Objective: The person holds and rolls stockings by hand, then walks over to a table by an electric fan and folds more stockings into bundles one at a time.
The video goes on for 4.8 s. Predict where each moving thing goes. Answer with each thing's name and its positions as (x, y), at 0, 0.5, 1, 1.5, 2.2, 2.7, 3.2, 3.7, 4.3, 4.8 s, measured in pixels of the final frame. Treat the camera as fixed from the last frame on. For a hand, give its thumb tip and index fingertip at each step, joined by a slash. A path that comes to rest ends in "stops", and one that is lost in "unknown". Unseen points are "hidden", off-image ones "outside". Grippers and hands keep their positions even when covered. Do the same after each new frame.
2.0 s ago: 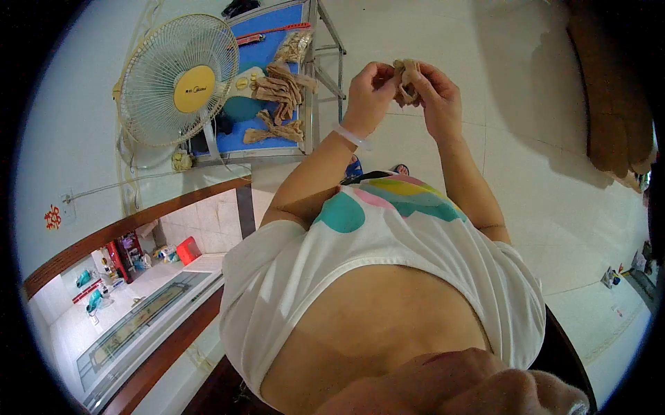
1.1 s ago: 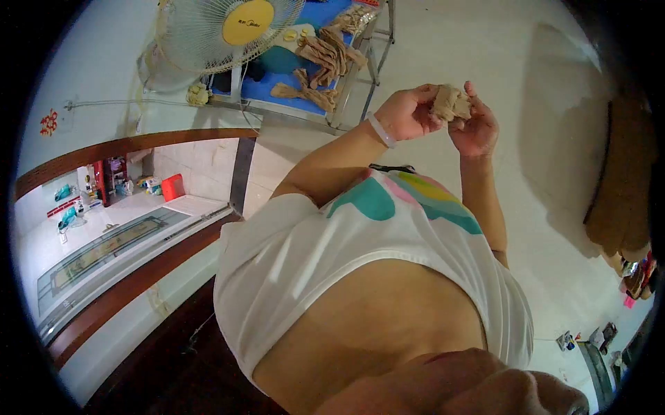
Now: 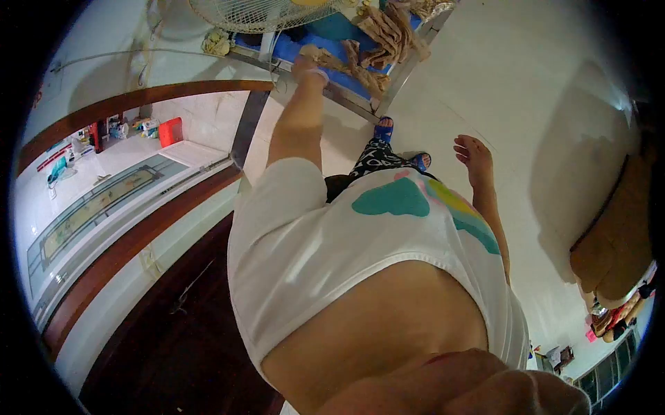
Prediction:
tan stocking pair: (355, 68) (353, 60) (476, 114) (542, 186) (561, 215) (564, 194) (523, 167) (491, 156) (476, 143) (455, 130)
left hand: (318, 73)/(308, 71) (356, 65)/(352, 62) (463, 103)/(466, 88) (528, 172)/(525, 165) (562, 178)/(569, 172) (532, 180)/(533, 173) (496, 141)/(494, 133) (458, 126)/(450, 128) (433, 108)/(425, 111) (376, 53)/(374, 59)
right hand: (467, 138)/(460, 136) (459, 138)/(451, 138) (483, 133)/(467, 117) (546, 172)/(543, 156) (584, 176)/(577, 165) (604, 177)/(602, 163) (554, 177)/(552, 169) (524, 169)/(524, 166) (513, 154)/(512, 149) (469, 123)/(466, 116)

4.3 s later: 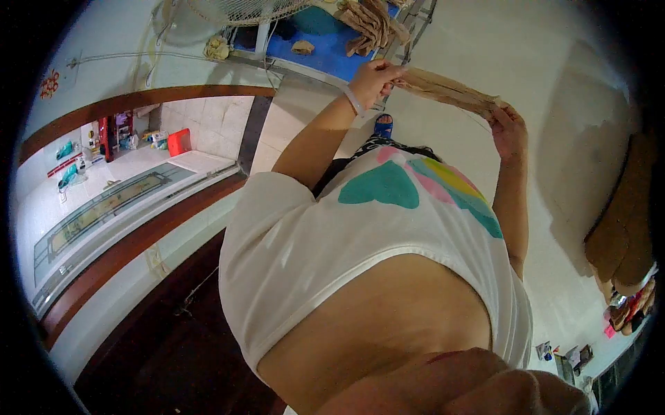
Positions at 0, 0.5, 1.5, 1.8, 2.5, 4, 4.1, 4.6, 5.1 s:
tan stocking pair: (449, 91) (432, 91) (439, 98) (437, 104) (439, 104) (430, 43) (435, 48) (432, 55) (463, 68)
tan stocking pair: (363, 29) (363, 29) (331, 23) (325, 27) (348, 26) (345, 34) stops
left hand: (404, 68)/(399, 74) (356, 38)/(355, 45) (310, 18)/(321, 12) (313, 21)/(314, 16) (335, 18)/(335, 17) (395, 52)/(400, 52) (400, 53)/(407, 50) (435, 21)/(438, 13) (448, 63)/(463, 52)
right hand: (497, 107)/(494, 103) (446, 83)/(443, 79) (451, 86)/(448, 83) (452, 94)/(449, 93) (450, 97)/(446, 95) (489, 29)/(480, 22) (490, 35)/(482, 27) (452, 87)/(435, 83) (471, 73)/(468, 64)

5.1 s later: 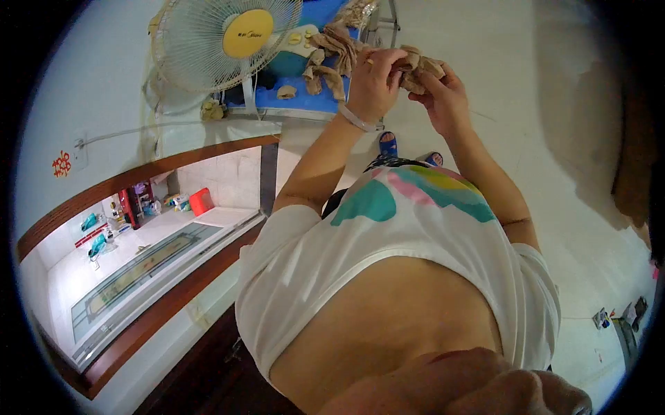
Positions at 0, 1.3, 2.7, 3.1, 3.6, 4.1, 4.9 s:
tan stocking pair: (418, 68) (410, 84) (303, 100) stops
tan stocking pair: (338, 44) (338, 44) (322, 37) (304, 33) (323, 57) (360, 56) (397, 86)
left hand: (399, 70)/(406, 55) (376, 80)/(388, 70) (333, 50)/(331, 54) (302, 49)/(306, 43) (339, 91)/(343, 79) (333, 46)/(340, 45) (350, 59)/(354, 52)
right hand: (424, 71)/(420, 63) (431, 72)/(410, 71) (385, 89)/(383, 94) (361, 79)/(360, 86) (347, 69)/(342, 66) (399, 60)/(390, 56) (436, 88)/(429, 70)

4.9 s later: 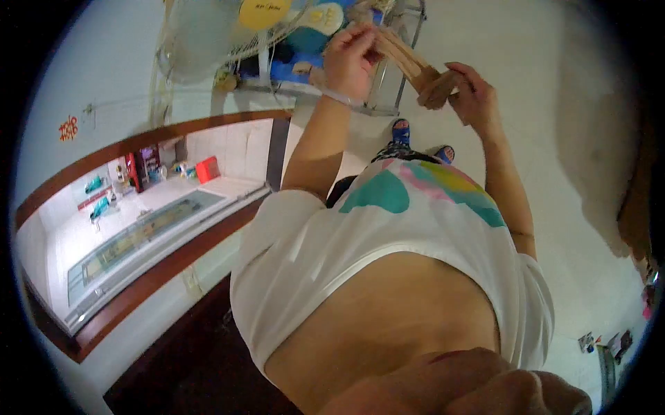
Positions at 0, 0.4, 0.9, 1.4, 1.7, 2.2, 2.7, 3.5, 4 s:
tan stocking pair: (416, 71) (335, 88) (324, 78) (412, 100) (404, 89) (402, 79) (401, 77) (432, 76) (437, 78)
left hand: (370, 39)/(375, 33) (296, 64)/(298, 58) (306, 74)/(312, 69) (392, 81)/(407, 93) (386, 77)/(391, 72) (398, 64)/(395, 35) (383, 43)/(387, 26) (400, 66)/(406, 54) (428, 70)/(433, 55)
right hand: (457, 80)/(451, 60) (441, 113)/(437, 108) (425, 98)/(417, 86) (430, 89)/(420, 64) (438, 102)/(429, 89) (422, 110)/(417, 93) (416, 109)/(409, 97) (453, 83)/(445, 74) (447, 72)/(445, 72)

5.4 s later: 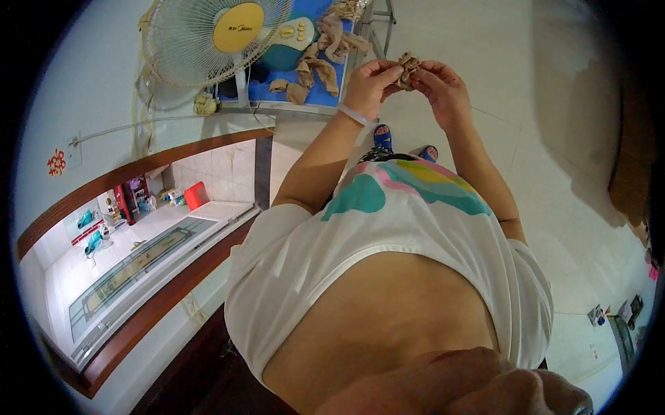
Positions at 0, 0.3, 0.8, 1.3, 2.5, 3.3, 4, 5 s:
tan stocking pair: (407, 71) (408, 65) (399, 66) (399, 72) (289, 91) (285, 79) stops
tan stocking pair: (316, 71) (316, 71) (316, 71) (316, 71) (316, 71) (323, 62) (400, 52) (463, 65)
left hand: (397, 68)/(401, 67) (407, 74)/(404, 70) (387, 65)/(391, 64) (383, 65)/(394, 61) (315, 87)/(311, 83) (309, 52)/(306, 52) (353, 28)/(362, 19) (464, 68)/(457, 32)
right hand: (425, 70)/(421, 64) (416, 74)/(414, 70) (406, 78)/(409, 73) (432, 71)/(419, 67) (352, 91)/(351, 91) (378, 91)/(378, 94) (415, 39)/(403, 40) (468, 73)/(458, 65)

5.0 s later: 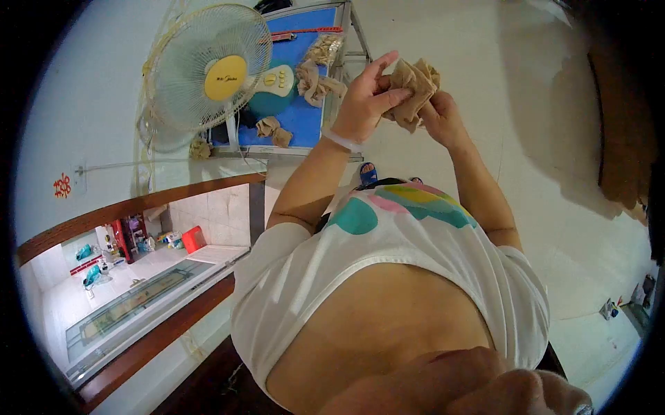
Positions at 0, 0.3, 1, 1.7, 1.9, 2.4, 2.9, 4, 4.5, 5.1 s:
tan stocking pair: (414, 90) (399, 106) (391, 108) (409, 71) (413, 77) (382, 70) (376, 85) (379, 81) (372, 78) (357, 108)
left hand: (404, 92)/(399, 62) (399, 96)/(401, 82) (392, 85)/(389, 66) (401, 105)/(409, 91) (388, 117)/(405, 107) (376, 65)/(383, 64) (376, 80)/(376, 75) (370, 85)/(374, 76) (376, 93)/(377, 85) (330, 98)/(353, 92)
right hand: (414, 96)/(406, 91) (412, 103)/(405, 88) (404, 80)/(403, 62) (411, 32)/(421, 26) (434, 28)/(440, 18) (423, 58)/(403, 57) (391, 80)/(388, 64) (398, 79)/(390, 74) (386, 85)/(381, 80) (382, 100)/(365, 97)

